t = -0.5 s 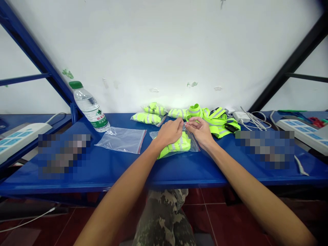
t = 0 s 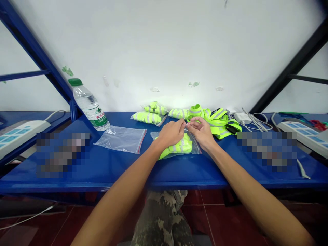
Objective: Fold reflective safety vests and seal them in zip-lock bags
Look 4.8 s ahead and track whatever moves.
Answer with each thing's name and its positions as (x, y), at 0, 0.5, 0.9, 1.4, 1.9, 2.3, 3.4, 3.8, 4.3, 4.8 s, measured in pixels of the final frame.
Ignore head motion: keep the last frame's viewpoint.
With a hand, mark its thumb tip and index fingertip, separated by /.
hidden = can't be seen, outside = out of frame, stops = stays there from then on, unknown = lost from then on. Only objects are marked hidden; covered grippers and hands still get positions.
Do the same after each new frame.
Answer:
folded reflective vest in a zip-lock bag: (178, 143) (178, 143) (177, 143) (177, 142) (176, 141) (174, 140) (174, 138) (173, 138) (172, 137) (171, 135)
left hand: (185, 125)/(184, 127) (184, 124)/(184, 127) (183, 123)/(183, 126) (181, 122)/(181, 124) (179, 121)/(179, 124) (176, 119)/(177, 123) (174, 118)/(174, 122) (172, 117)/(174, 121) (170, 117)/(172, 120) (167, 116)/(169, 120)
right hand: (185, 126)/(191, 121) (186, 126)/(190, 120) (186, 128)/(189, 121) (185, 129)/(189, 122) (185, 130)/(188, 123) (186, 130)/(187, 124) (185, 131)/(191, 129) stops

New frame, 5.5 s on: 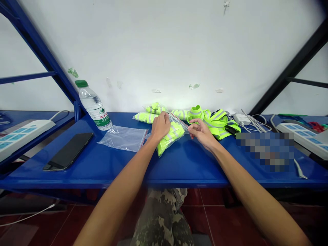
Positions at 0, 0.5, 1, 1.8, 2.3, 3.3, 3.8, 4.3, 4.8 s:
folded reflective vest in a zip-lock bag: (172, 134) (172, 135) (173, 135) (175, 138) (178, 141) (184, 135) (183, 135) (182, 135) (180, 129)
left hand: (167, 115)/(169, 118) (168, 115)/(170, 119) (170, 115)/(171, 118) (176, 118)/(177, 120) (182, 120)/(182, 121) (183, 125)/(178, 129) (183, 125)/(178, 129) (186, 124)/(179, 123) (183, 120)/(181, 124)
right hand: (186, 129)/(191, 123) (186, 128)/(191, 124) (186, 128)/(190, 124) (186, 130)/(190, 125) (181, 133)/(182, 134) (185, 123)/(188, 129) (186, 123)/(188, 128) (189, 123)/(191, 128) (187, 120)/(186, 119)

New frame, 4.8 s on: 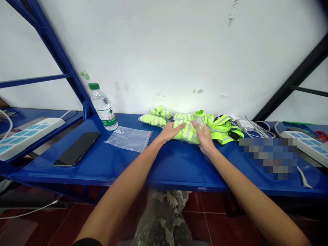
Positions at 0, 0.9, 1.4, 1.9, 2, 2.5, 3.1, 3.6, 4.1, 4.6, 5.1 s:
folded reflective vest in a zip-lock bag: (186, 132) (178, 133) (177, 106) (182, 112) (185, 115) stops
empty clear zip-lock bag: (130, 139) (130, 139) (131, 144) (168, 146) (167, 144) (156, 147) stops
neon reflective strap vest with black buckles: (219, 128) (219, 128) (219, 128) (219, 128) (219, 127) (214, 135) (187, 127) (185, 128) (177, 126) (199, 131) (208, 129)
left hand: (187, 124)/(185, 127) (174, 119)/(173, 128) (161, 136)/(158, 139) (186, 141)/(190, 140) (185, 142)/(191, 140) (199, 145)/(193, 119) (170, 114)/(165, 111) (158, 105)/(155, 101) (144, 91)/(147, 100) (195, 79)/(186, 85) (173, 112)/(166, 89)
right hand: (191, 123)/(190, 123) (178, 140)/(182, 126) (182, 114)/(183, 106) (190, 119)/(189, 113) (199, 125)/(206, 116) (193, 132)/(192, 130) (201, 125)/(201, 123) (217, 119)/(223, 120) (241, 125)/(246, 122) (191, 125)/(193, 114) (248, 103)/(255, 93)

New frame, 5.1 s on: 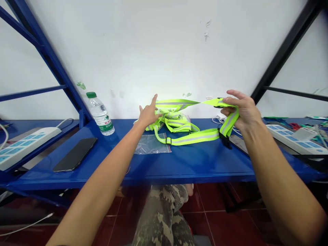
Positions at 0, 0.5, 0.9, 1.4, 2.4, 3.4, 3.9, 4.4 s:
neon reflective strap vest with black buckles: (187, 123) (175, 122) (169, 118) (179, 122) (179, 120) (171, 118) (163, 115) (180, 112)
left hand: (164, 115)/(157, 94) (164, 98)/(164, 82) (159, 87)/(157, 77) (143, 104)/(140, 103) (167, 102)/(169, 96) (155, 97)/(153, 92) (167, 73)/(174, 86) (148, 103)/(148, 103)
right hand: (220, 103)/(226, 94) (181, 118)/(180, 116) (171, 115)/(173, 114) (198, 116)/(201, 110) (196, 109)/(203, 114) (222, 91)/(225, 81) (174, 124)/(174, 118) (215, 80)/(212, 87)

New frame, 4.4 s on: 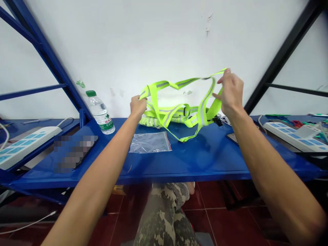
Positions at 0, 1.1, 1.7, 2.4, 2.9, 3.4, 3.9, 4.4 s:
neon reflective strap vest with black buckles: (182, 109) (164, 120) (187, 116) (178, 115) (173, 119) (188, 113) (191, 117) (174, 120)
left hand: (149, 101)/(149, 101) (172, 86)/(174, 89) (151, 107)/(153, 99) (177, 91)/(182, 89) (171, 107)/(178, 90) (159, 86)/(160, 87) (162, 106)/(158, 102) unknown
right hand: (218, 77)/(215, 83) (171, 136)/(166, 121) unknown

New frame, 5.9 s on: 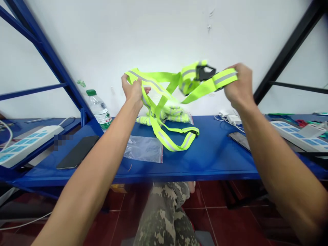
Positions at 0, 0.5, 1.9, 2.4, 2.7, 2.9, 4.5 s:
neon reflective strap vest with black buckles: (172, 99) (169, 121) (192, 107) (195, 129) (192, 131) (192, 129) (186, 130)
left hand: (151, 75)/(152, 75) (138, 74)/(132, 71) (191, 79)/(203, 51) (170, 133)/(168, 117) (171, 120)/(170, 116) (184, 107)/(178, 105) (188, 84)/(191, 84)
right hand: (226, 77)/(224, 70) (210, 124)/(218, 116) (187, 95)/(186, 95) (202, 100)/(202, 107) (200, 124)/(210, 124) (170, 130)/(179, 133) (177, 119)/(175, 117)

